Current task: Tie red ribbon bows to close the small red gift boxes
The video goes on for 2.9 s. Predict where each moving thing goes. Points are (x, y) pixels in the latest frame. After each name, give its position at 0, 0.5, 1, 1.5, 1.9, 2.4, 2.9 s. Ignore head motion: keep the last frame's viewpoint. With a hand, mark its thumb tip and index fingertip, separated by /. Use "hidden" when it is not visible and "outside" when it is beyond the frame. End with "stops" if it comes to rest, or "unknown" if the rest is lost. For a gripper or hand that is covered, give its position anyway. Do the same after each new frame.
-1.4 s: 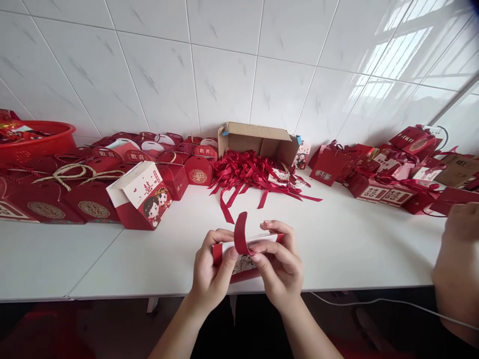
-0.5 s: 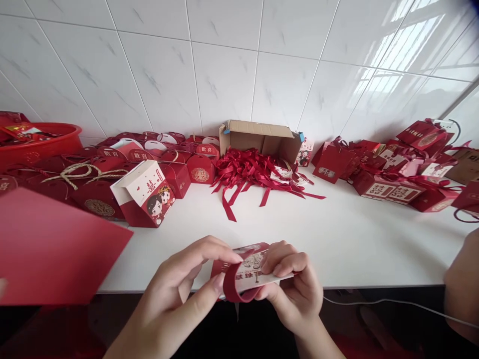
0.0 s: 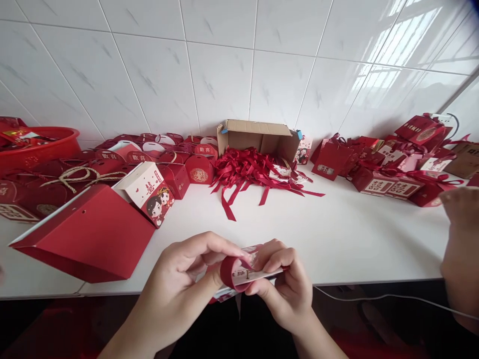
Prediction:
red gift box with white illustrated flap: (243, 272) (242, 259) (246, 254) (247, 252) (249, 251) (250, 275) (447, 192)
red handle strap: (228, 271) (235, 288) (233, 298) (237, 295) (241, 276) (241, 250) hidden
left hand: (237, 267)/(244, 264) (235, 284)/(245, 286) (229, 281)/(241, 288) (228, 291)/(253, 283) (230, 274)/(247, 257) (216, 268)/(198, 226) (218, 268)/(220, 244)
right hand: (251, 287)/(268, 278) (253, 283)/(271, 276) (253, 284)/(271, 290) (255, 285)/(274, 295) (255, 273)/(274, 285) (270, 276)/(273, 243) (318, 239)/(335, 233)

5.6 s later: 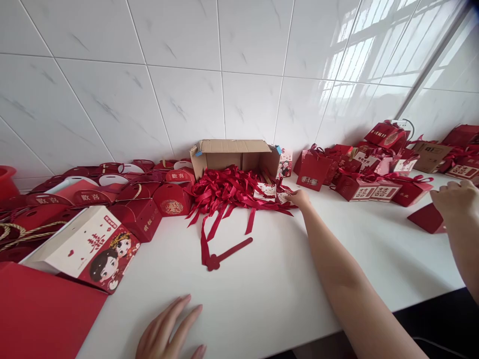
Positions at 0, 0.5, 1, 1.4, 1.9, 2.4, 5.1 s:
plain red gift box: (41, 314) (41, 314) (41, 314) (150, 323) (211, 289) (215, 284) hidden
white illustrated folded card: (285, 197) (283, 159) (220, 223) (232, 223) (193, 283) (189, 297) hidden
right hand: (288, 188)/(291, 187) (289, 162)/(295, 154) (238, 220)/(224, 188) (253, 214)/(251, 199) (210, 261)/(214, 250) (207, 285)/(203, 277) (288, 192)/(290, 189)

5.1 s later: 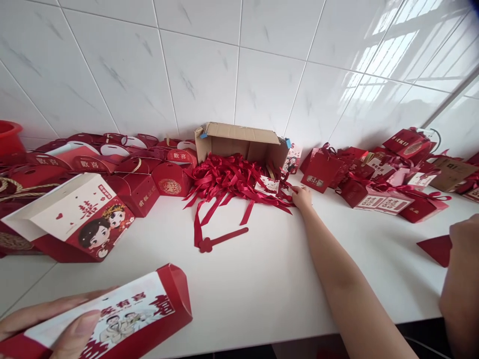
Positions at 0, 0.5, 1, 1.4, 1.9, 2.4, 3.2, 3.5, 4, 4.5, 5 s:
plain red gift box: hidden hidden hidden (130, 323) (140, 321) (144, 317) (147, 316) (162, 307) (172, 302) (161, 325) (152, 338)
white illustrated folded card: hidden hidden hidden (132, 303) (147, 300) (150, 300) (154, 299) (168, 289) (178, 283) (166, 308) (158, 324)
red handle strap with flower end: (223, 238) (223, 238) (219, 243) (208, 249) (66, 274) (90, 272) (96, 265) (122, 250) (181, 301) (146, 328) outside
right hand: (290, 189)/(293, 186) (293, 182)/(296, 182) (210, 248)/(205, 252) (206, 247)/(211, 247) (145, 254)/(158, 239) (150, 265)/(152, 252) (148, 264)/(155, 254) (164, 244)/(177, 233) (209, 275)/(213, 276) (181, 291)/(171, 304) (180, 312)/(178, 317)

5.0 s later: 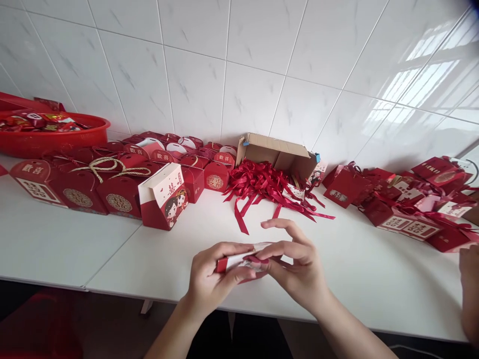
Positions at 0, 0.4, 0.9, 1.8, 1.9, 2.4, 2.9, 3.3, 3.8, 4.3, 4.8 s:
plain red gift box: (243, 266) (256, 282) (261, 287) (260, 280) (259, 277) (259, 280) (257, 284) (252, 282) (250, 280) (250, 276) (251, 273)
white illustrated folded card: (245, 259) (263, 286) (270, 291) (267, 284) (266, 281) (265, 285) (263, 288) (257, 288) (255, 285) (255, 277) (257, 273)
red handle strap with flower end: (259, 263) (281, 309) (288, 319) (297, 295) (298, 294) (306, 297) (313, 289) (299, 308) (298, 310) (297, 318) (295, 305)
left hand: (253, 269)/(251, 251) (274, 307)/(266, 308) (277, 317)/(283, 307) (269, 306)/(271, 296) (270, 303)/(268, 294) (266, 304)/(259, 297) (274, 308)/(265, 304) (275, 309)/(267, 303) (275, 309)/(267, 300) (270, 303)/(274, 303) (264, 296)/(269, 290)
right hand: (258, 256)/(261, 257) (274, 299)/(278, 269) (290, 309)/(290, 282) (311, 294)/(313, 289) (312, 297)/(312, 295) (345, 296)/(359, 292) (307, 282)/(309, 260) (280, 301)/(274, 293) (283, 305)/(275, 310) (290, 317)/(276, 302) (286, 295)/(276, 284)

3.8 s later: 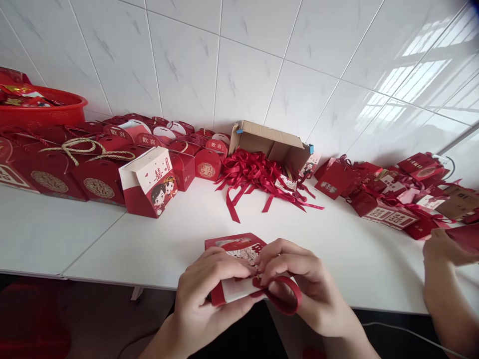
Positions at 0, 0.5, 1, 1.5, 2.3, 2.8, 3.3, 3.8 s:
plain red gift box: (237, 266) (236, 263) (238, 259) (256, 287) (256, 285) (253, 268) (241, 268) (295, 249)
white illustrated folded card: (241, 271) (241, 263) (243, 259) (254, 284) (256, 278) (254, 257) (243, 261) (299, 242)
red handle strap with flower end: (283, 293) (282, 301) (281, 288) (263, 280) (256, 254) (265, 233) (255, 241) (315, 226)
left hand: (260, 293)/(253, 285) (256, 287)/(260, 288) (250, 281)/(255, 276) (241, 269)/(258, 263) (249, 250)/(251, 254) (242, 243)/(246, 215) (236, 254)/(227, 239) (224, 248)/(220, 228)
right hand: (268, 289)/(261, 294) (275, 300)/(261, 287) (272, 279)/(263, 269) (271, 278)/(249, 267) (274, 258)/(270, 270) (292, 250)/(290, 223) (318, 234)/(333, 225) (300, 262)/(306, 238)

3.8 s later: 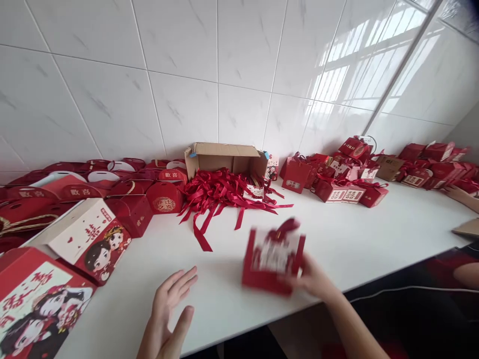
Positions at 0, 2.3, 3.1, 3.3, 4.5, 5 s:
red gift box with cartoon couple: (37, 309) (166, 286) (184, 272) (189, 278) (195, 293) (195, 293)
gold handle strap: hidden hidden hidden (246, 207) (230, 277) (226, 309)
left hand: (185, 299)/(184, 271) (160, 277)/(135, 275) (166, 264)/(156, 257) (172, 267)/(160, 266) outside/(216, 351) outside
right hand: (278, 274)/(281, 245) (249, 205)/(249, 197) (245, 210)/(246, 207) (243, 207)/(246, 205) (253, 339)/(247, 332) outside/(215, 352)

